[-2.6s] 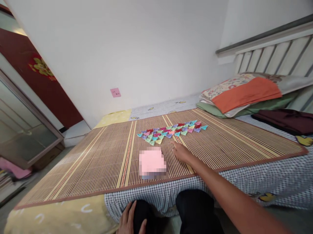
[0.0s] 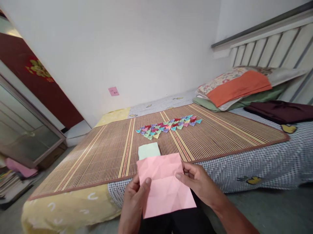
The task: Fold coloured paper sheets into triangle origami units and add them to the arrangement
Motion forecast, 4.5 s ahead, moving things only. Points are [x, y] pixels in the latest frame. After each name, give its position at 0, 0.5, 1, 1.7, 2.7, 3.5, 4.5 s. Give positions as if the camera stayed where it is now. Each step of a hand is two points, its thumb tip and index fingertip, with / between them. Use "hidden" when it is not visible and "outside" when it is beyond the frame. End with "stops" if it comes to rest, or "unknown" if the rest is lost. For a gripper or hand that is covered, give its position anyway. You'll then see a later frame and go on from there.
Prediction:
pink origami paper sheet: [165, 184] [164, 182] [160, 171] [153, 170] [149, 172] [153, 170] [162, 174]
left hand: [151, 178]/[152, 171] [144, 189]/[142, 183] [153, 176]/[150, 179] [152, 174]/[152, 173] [152, 175]/[147, 169] [156, 177]/[156, 178] [164, 179]/[167, 184]
right hand: [174, 176]/[172, 175] [175, 174]/[171, 173] [171, 177]/[167, 172] [173, 169]/[169, 167] [181, 170]/[175, 159] [171, 173]/[175, 182] [167, 174]/[167, 178]

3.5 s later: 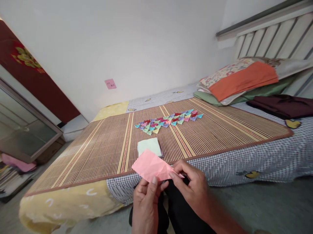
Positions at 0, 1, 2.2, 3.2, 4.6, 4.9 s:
pink origami paper sheet: [153, 168] [162, 171] [161, 180] [156, 174] [164, 184] [166, 183]
left hand: [156, 176]/[157, 176] [165, 178]/[168, 182] [157, 177]/[161, 172] [159, 178]/[161, 176] [162, 186]/[166, 186] [160, 184]/[164, 187]
right hand: [172, 171]/[177, 180] [168, 172]/[168, 176] [173, 183]/[168, 187] [173, 177]/[175, 187] [168, 184]/[171, 193] [167, 181]/[169, 186]

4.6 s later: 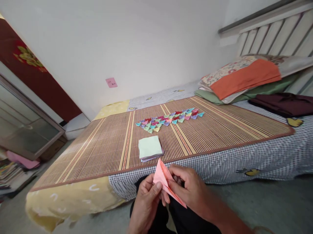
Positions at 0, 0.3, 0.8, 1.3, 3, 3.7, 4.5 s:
pink origami paper sheet: [164, 179] [167, 179] [167, 180] [175, 182] [165, 191] [159, 179] [158, 178]
left hand: [163, 181]/[167, 181] [161, 179]/[165, 183] [163, 176]/[171, 178] [164, 180]/[172, 184] [161, 176]/[166, 177] [162, 177]/[162, 176] [157, 177]/[156, 170]
right hand: [169, 179]/[172, 188] [167, 177]/[169, 182] [174, 173]/[168, 177] [166, 180]/[173, 179] [166, 183]/[156, 174] [163, 178]/[171, 189] [168, 178]/[179, 192]

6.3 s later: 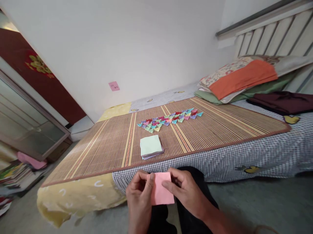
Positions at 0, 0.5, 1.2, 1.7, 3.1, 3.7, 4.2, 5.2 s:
pink origami paper sheet: [161, 189] [165, 172] [156, 123] [155, 123] [150, 124] [151, 124] stops
left hand: [154, 174]/[150, 186] [164, 168]/[164, 174] [157, 122]/[157, 126] [154, 123]/[156, 128] [143, 121]/[149, 122] [143, 121]/[150, 122] [145, 123]/[149, 124] [147, 123]/[151, 123]
right hand: [161, 181]/[166, 189] [170, 160]/[175, 173] [157, 118]/[159, 124] [155, 118]/[157, 122] [155, 124]/[152, 123] [155, 122]/[152, 121] [156, 120]/[155, 123] [154, 127]/[152, 123]

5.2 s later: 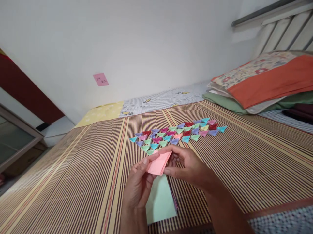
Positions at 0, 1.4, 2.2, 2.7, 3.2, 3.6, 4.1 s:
left hand: [148, 158]/[156, 154] [158, 170]/[154, 155] [156, 171]/[156, 159] [158, 170]/[153, 173] [154, 163]/[150, 171] [155, 161]/[151, 169] [154, 160]/[149, 170]
right hand: [163, 170]/[158, 157] [162, 169]/[160, 159] [162, 173]/[157, 167] [159, 164]/[162, 170] [161, 160]/[168, 168] [161, 159]/[168, 167] [160, 157]/[168, 167]

